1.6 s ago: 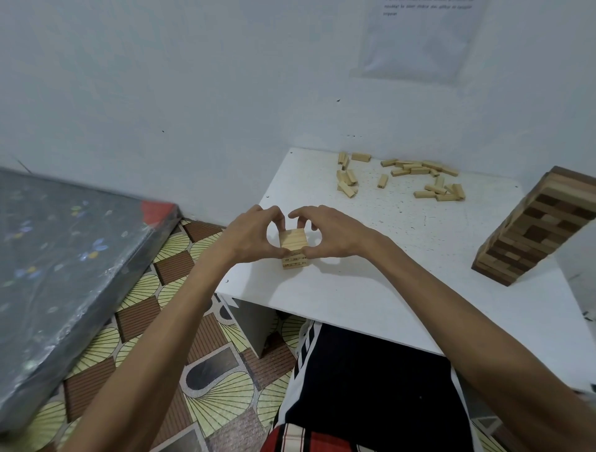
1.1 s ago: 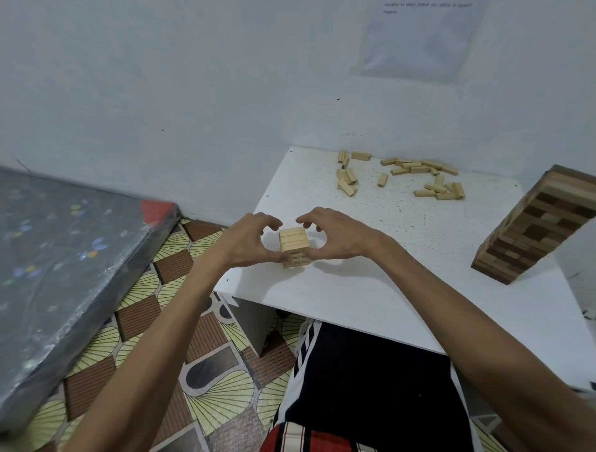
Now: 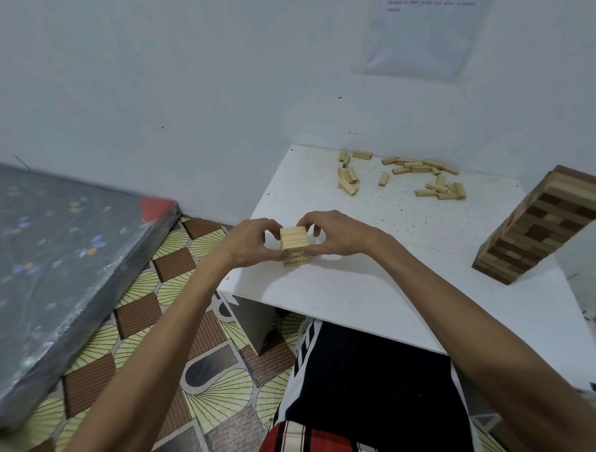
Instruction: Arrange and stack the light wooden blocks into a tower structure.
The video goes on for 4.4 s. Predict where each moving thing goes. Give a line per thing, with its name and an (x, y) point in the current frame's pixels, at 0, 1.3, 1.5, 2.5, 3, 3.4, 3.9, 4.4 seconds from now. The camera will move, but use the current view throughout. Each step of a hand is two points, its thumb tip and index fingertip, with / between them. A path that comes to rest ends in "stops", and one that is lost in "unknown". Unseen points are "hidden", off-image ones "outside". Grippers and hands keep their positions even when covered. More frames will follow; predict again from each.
left hand: (290, 255)/(285, 233) (289, 252)/(283, 217) (289, 255)/(282, 216) (291, 256)/(281, 216) (292, 257)/(280, 215) (259, 210)/(262, 203) (265, 218)/(263, 207) (265, 217)/(268, 207)
right hand: (302, 251)/(298, 229) (306, 252)/(299, 213) (305, 255)/(300, 212) (303, 255)/(302, 210) (300, 256)/(301, 208) (324, 206)/(318, 203) (312, 212)/(310, 206) (318, 214)/(310, 209)

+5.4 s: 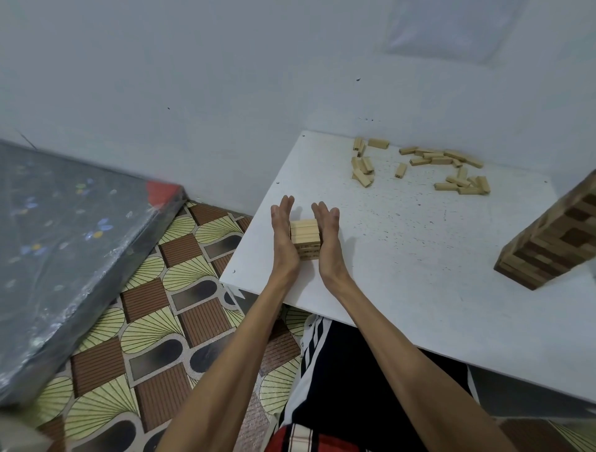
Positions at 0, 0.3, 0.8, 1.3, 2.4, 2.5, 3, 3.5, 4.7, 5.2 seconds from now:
left hand: (275, 208)/(290, 197) (276, 208)/(290, 198) (274, 206)/(277, 199) (298, 252)/(284, 208) (300, 248)/(285, 206) (300, 247)/(283, 206) (300, 246)/(284, 206) (297, 247)/(281, 207) (287, 200)/(293, 194) (282, 200)/(295, 196)
right hand: (331, 209)/(318, 203) (329, 208)/(315, 204) (314, 237)/(325, 204) (315, 248)/(321, 201) (324, 237)/(325, 202) (331, 229)/(327, 201) (325, 229)/(326, 201) (314, 248)/(316, 209) (326, 203)/(308, 199) (326, 203)/(304, 201)

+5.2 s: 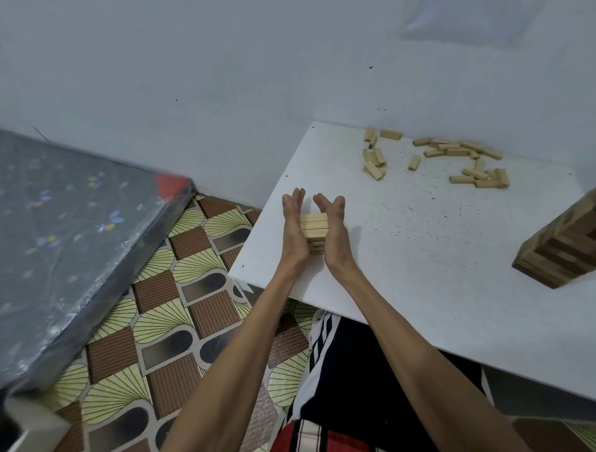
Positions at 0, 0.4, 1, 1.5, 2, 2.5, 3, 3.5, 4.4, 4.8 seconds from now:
light wooden block: (414, 162) (414, 162) (414, 162) (414, 162) (414, 162) (414, 162) (414, 162) (415, 172) (417, 175) (422, 188)
light wooden block: (461, 179) (461, 179) (461, 179) (461, 179) (461, 179) (461, 179) (461, 179) (451, 173) (447, 169) (447, 195)
light wooden block: (487, 184) (487, 184) (487, 184) (487, 184) (487, 184) (485, 183) (484, 182) (457, 185) (455, 171) (457, 196)
left hand: (292, 194)/(304, 189) (296, 212)/(292, 199) (305, 241)/(288, 208) (299, 210)/(304, 194) (380, 194)/(381, 184) (428, 183)/(430, 174) (418, 179)/(423, 159) (412, 177)/(419, 161) (415, 176)/(417, 159) (418, 195)/(421, 173)
right hand: (337, 197)/(313, 194) (330, 227)/(338, 199) (328, 239)/(340, 205) (350, 215)/(346, 200) (393, 194)/(391, 185) (453, 189)/(459, 177) (463, 200)/(475, 180) (471, 194)/(460, 166) (456, 178)/(467, 156) (455, 205)/(476, 167)

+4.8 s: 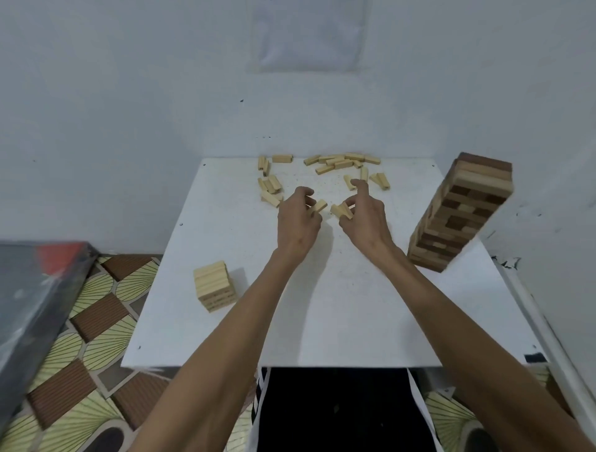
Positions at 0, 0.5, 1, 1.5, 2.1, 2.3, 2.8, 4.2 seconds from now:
light wooden block: (319, 206) (305, 273) (306, 261) (330, 257) (329, 260) (329, 275) (328, 265) (208, 265)
light wooden block: (337, 212) (324, 291) (328, 286) (333, 276) (339, 272) (341, 269) (337, 267) (217, 265)
light wooden block: (346, 210) (338, 292) (333, 280) (343, 282) (350, 288) (349, 277) (346, 268) (227, 262)
left hand: (312, 217)/(310, 195) (297, 285)/(304, 273) (292, 274)/(300, 266) (309, 267)/(325, 259) (313, 274)/(328, 268) (318, 278)/(330, 266) (333, 281)/(329, 256) (218, 285)/(212, 252)
right hand: (346, 218)/(354, 180) (335, 296)/(328, 283) (338, 292)/(335, 278) (347, 282)/(340, 274) (337, 300)/(348, 270) (340, 293)/(349, 256) (342, 280)/(340, 255) (226, 280)/(218, 250)

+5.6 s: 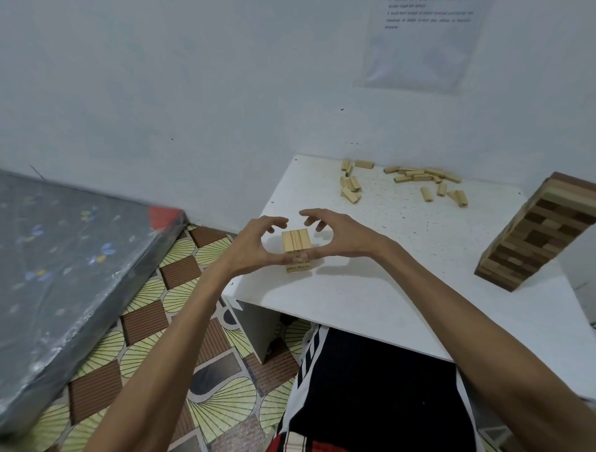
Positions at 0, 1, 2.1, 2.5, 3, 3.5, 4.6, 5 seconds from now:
left hand: (295, 260)/(288, 223) (294, 254)/(292, 234) (292, 257)/(290, 238) (293, 261)/(291, 238) (292, 262)/(290, 241) (293, 262)/(282, 223) (296, 257)/(279, 218) (262, 222)/(255, 212)
right hand: (304, 254)/(302, 215) (305, 252)/(301, 232) (306, 256)/(302, 234) (305, 257)/(303, 228) (306, 259)/(302, 236) (304, 259)/(305, 218) (296, 259)/(313, 214) (309, 227)/(316, 208)

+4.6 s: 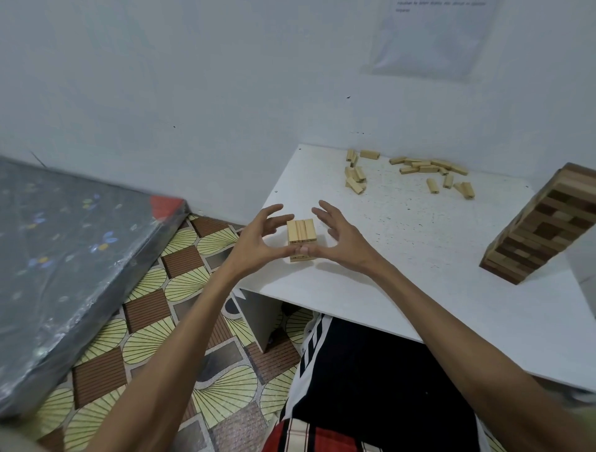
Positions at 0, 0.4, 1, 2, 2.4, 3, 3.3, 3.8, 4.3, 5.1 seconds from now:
left hand: (301, 247)/(283, 207) (268, 210)/(259, 200) (283, 218)/(278, 205) (274, 212)/(280, 204) (276, 213)/(284, 204) (269, 215)/(279, 208) (273, 218)/(283, 208) (265, 215)/(280, 207) (332, 193)/(340, 186) (342, 177)/(347, 173)
right hand: (300, 248)/(318, 204) (316, 215)/(321, 197) (312, 216)/(314, 207) (321, 217)/(312, 210) (318, 217)/(312, 209) (325, 218)/(313, 214) (322, 218)/(311, 214) (333, 216)/(322, 211) (351, 210)/(352, 200) (365, 187)/(366, 180)

